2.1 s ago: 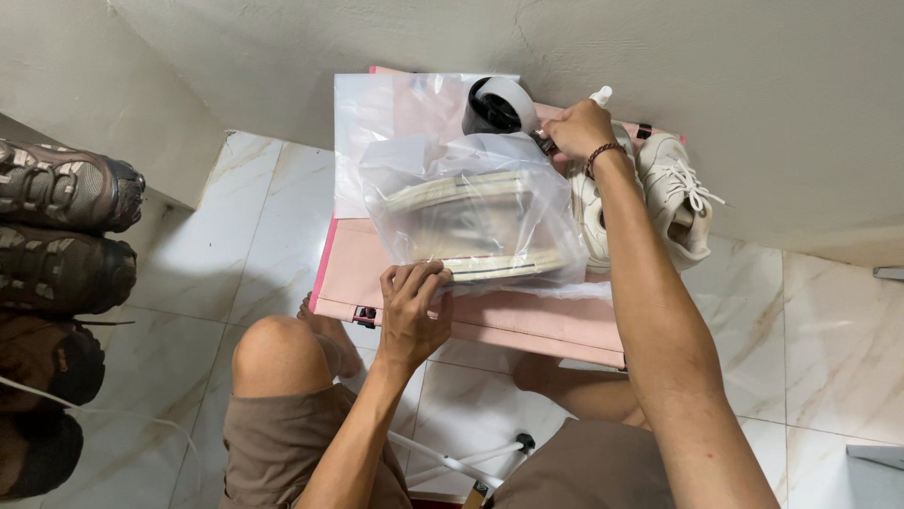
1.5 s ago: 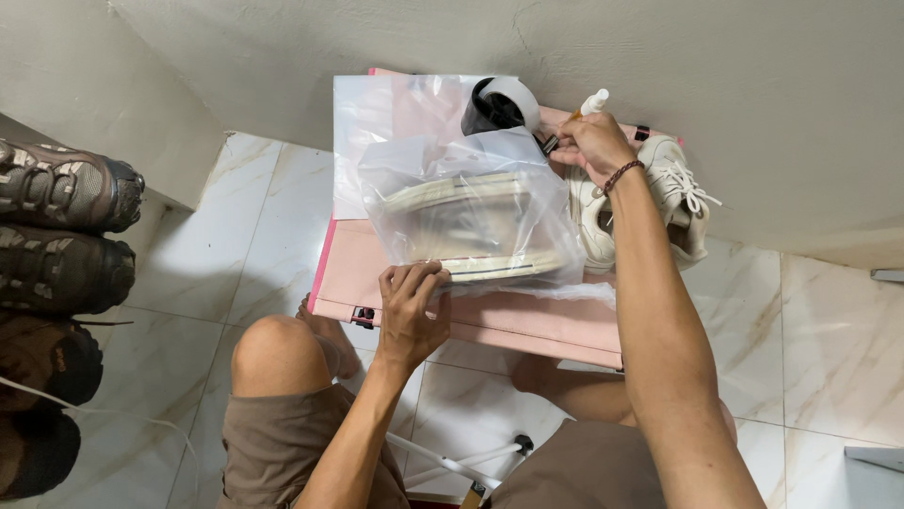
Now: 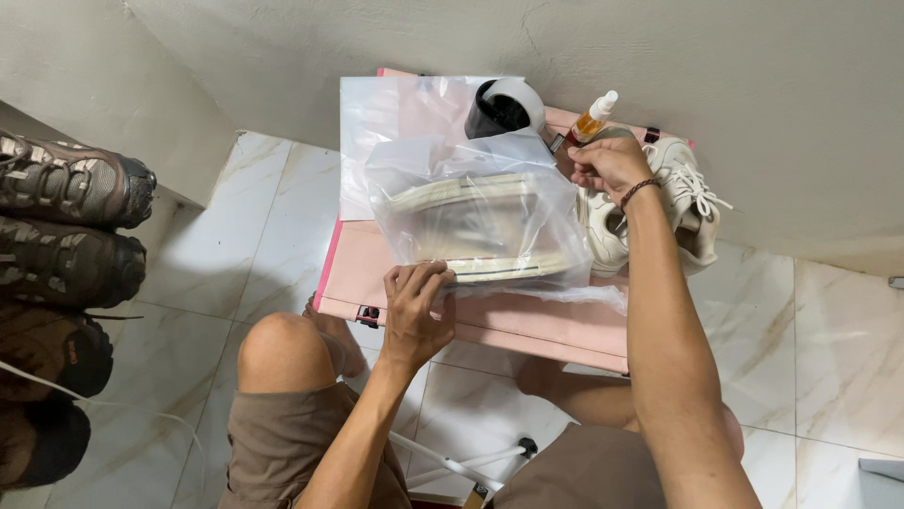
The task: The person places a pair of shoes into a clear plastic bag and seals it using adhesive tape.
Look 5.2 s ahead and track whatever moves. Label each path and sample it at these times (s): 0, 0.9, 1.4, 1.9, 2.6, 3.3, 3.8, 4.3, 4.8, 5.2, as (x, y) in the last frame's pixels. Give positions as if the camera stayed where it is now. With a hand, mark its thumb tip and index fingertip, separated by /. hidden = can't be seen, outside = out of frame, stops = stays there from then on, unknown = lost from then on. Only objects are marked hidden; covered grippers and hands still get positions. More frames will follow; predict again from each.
right hand: (570, 149)/(574, 153) (582, 168)/(580, 166) (470, 306)/(476, 297) (479, 298)/(476, 284) (476, 297)/(478, 291) (475, 279)/(474, 274) (479, 286)/(482, 263) (473, 290)/(493, 281) (482, 290)/(473, 281) (467, 293)/(474, 273)

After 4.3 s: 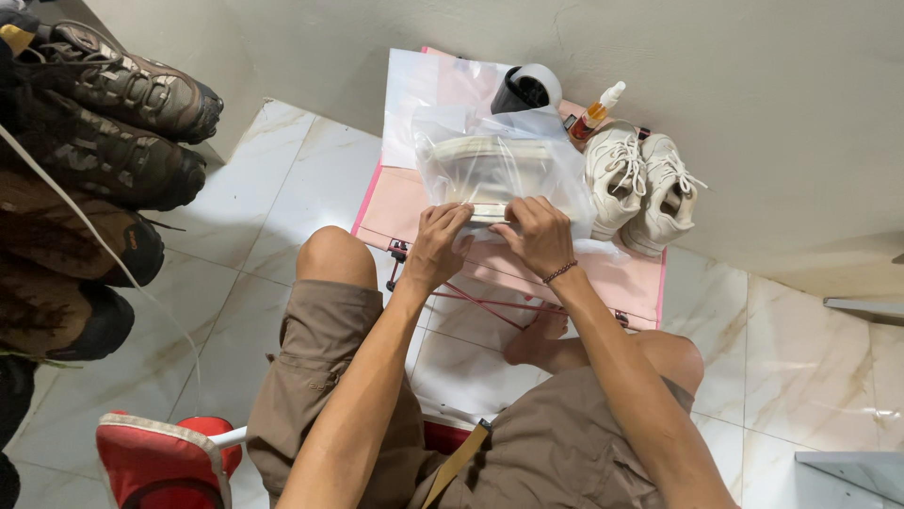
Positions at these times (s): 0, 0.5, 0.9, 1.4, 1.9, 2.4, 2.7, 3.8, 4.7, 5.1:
left hand: (473, 235)/(476, 212) (473, 237)/(476, 215) (472, 237)/(475, 216) (473, 237)/(474, 219) (471, 236)/(473, 219) (472, 236)/(474, 218) (476, 236)/(479, 218) (484, 237)/(488, 216) (482, 226)/(489, 210) (477, 228)/(499, 216)
right hand: (491, 227)/(510, 218) (498, 228)/(492, 218) (484, 230)/(493, 212) (486, 225)/(492, 215) (483, 223)/(492, 217) (503, 226)/(494, 216) (494, 224)/(493, 218) (518, 229)/(521, 209) (498, 231)/(515, 212) (535, 234)/(542, 203)

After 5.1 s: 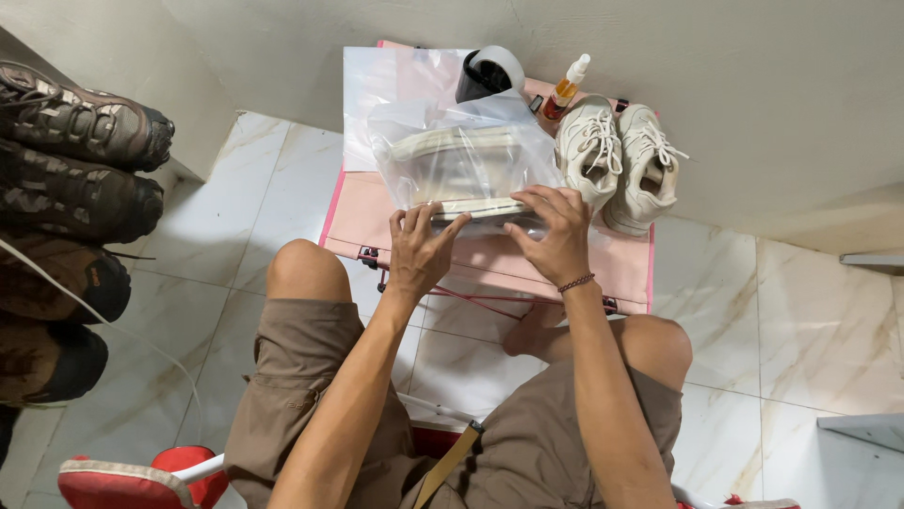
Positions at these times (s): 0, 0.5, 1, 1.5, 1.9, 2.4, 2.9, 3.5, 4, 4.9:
left hand: (449, 228)/(468, 214) (441, 221)/(451, 214) (449, 216)/(447, 214) (502, 251)/(518, 217) (524, 233)/(534, 211) (528, 229)/(532, 212) (496, 239)/(516, 225) (498, 256)/(490, 233) (493, 235)/(486, 237) (486, 235)/(495, 230)
right hand: (508, 229)/(511, 197) (483, 238)/(492, 206) (531, 235)/(552, 236) (543, 247)/(561, 217) (533, 247)/(549, 228) (540, 237)/(546, 237) (514, 234)/(537, 223) (514, 234)/(530, 223) (504, 251)/(532, 188) (506, 244)/(507, 208)

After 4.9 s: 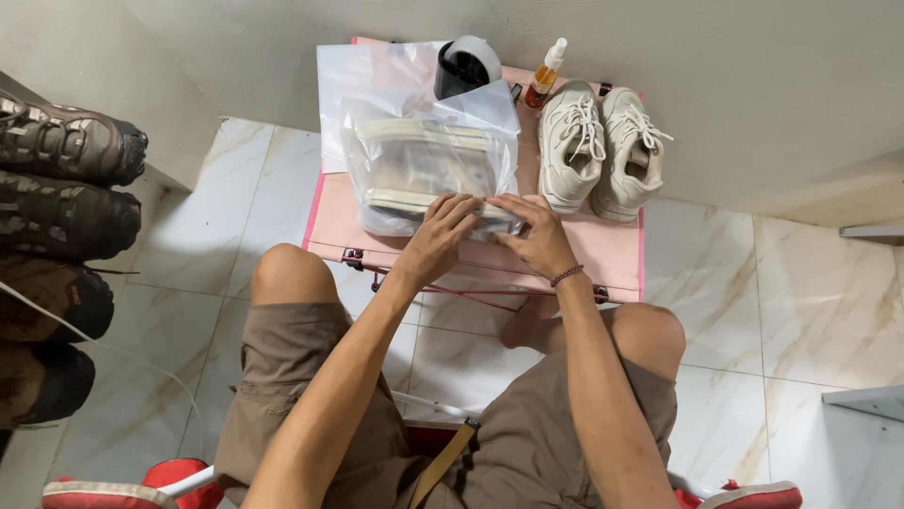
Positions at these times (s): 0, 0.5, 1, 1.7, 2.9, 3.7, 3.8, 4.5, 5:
left hand: (471, 230)/(479, 225) (476, 233)/(483, 231) (474, 230)/(480, 230) (472, 227)/(480, 204) (460, 216)/(473, 200) (452, 213)/(473, 201) (454, 214)/(473, 201) (455, 214)/(472, 201) (462, 214)/(473, 198)
right hand: (491, 239)/(490, 202) (490, 235)/(491, 199) (489, 235)/(494, 199) (478, 224)/(488, 202) (510, 93)/(508, 93) (513, 84)/(512, 99) (511, 83)/(508, 95) (525, 101)/(527, 103) (531, 98)/(530, 105)

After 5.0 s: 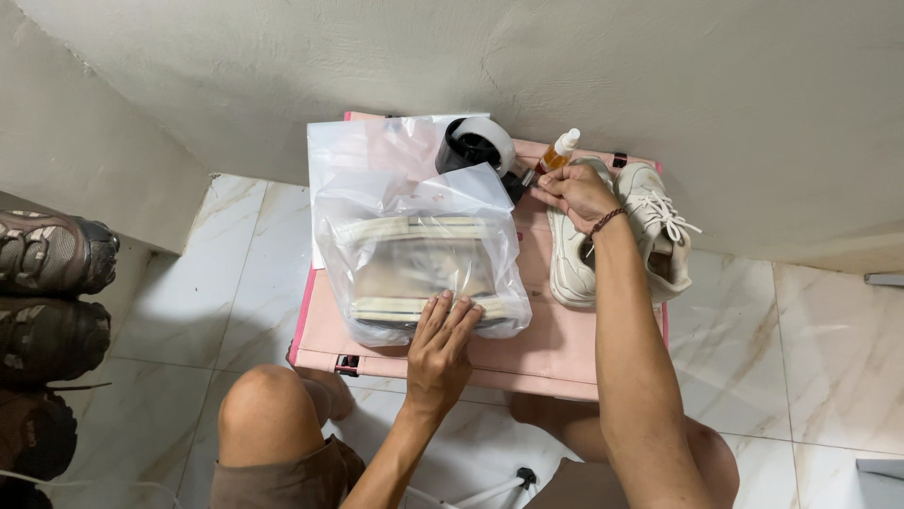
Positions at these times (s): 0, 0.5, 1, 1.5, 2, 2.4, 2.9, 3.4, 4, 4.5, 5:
left hand: (468, 324)/(481, 308) (469, 326)/(481, 310) (467, 324)/(479, 308) (465, 326)/(477, 309) (461, 314)/(478, 296) (465, 319)/(476, 295) (464, 321)/(477, 296) (466, 325)/(476, 299) (472, 329)/(478, 304) (478, 322)/(476, 301) (399, 279)/(401, 271)
right hand: (539, 175)/(538, 180) (533, 178)/(533, 185) (535, 185)/(535, 183) (542, 252)/(538, 243) (481, 336)/(480, 326) (483, 316)/(471, 309) (485, 320)/(485, 322) (487, 324)/(478, 307) (472, 321)/(486, 304) (480, 338)/(484, 309) (505, 307)/(508, 290)

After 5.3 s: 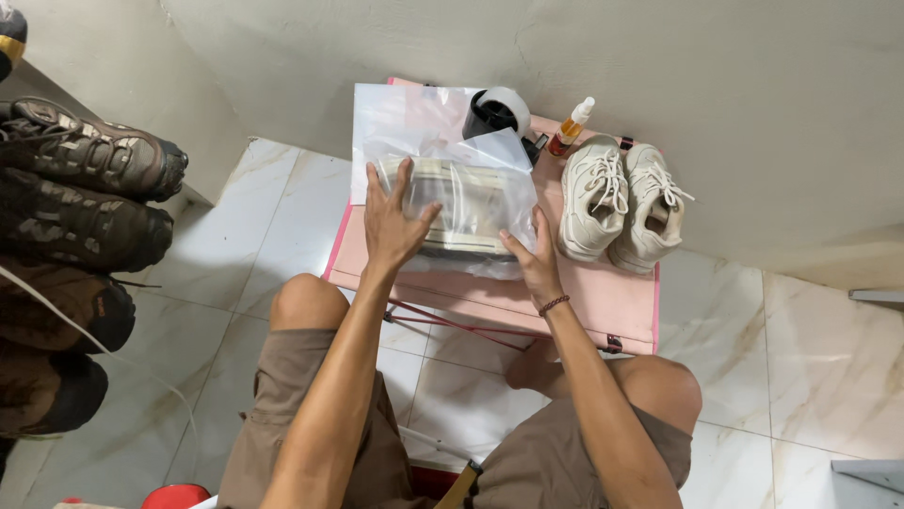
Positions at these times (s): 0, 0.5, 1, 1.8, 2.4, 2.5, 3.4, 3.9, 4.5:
clear plastic bag with cream shoes inside: (452, 206) (456, 220) (463, 231) (472, 238) (471, 241) (470, 241) (476, 239) stops
left hand: (441, 205)/(408, 158) (404, 174)/(358, 176) (415, 157)/(401, 155) (425, 170)/(407, 165) (436, 177)/(415, 176) (434, 176)/(416, 176) (440, 197)/(401, 197) (404, 238)/(400, 242) (455, 239)/(421, 234)
right hand: (499, 230)/(536, 205) (533, 211)/(526, 211) (551, 203)/(540, 196) (561, 199)/(552, 193) (535, 199)/(533, 199) (539, 197)/(536, 201) (552, 190)/(547, 203) (551, 239)/(547, 253) (542, 242)/(542, 242)

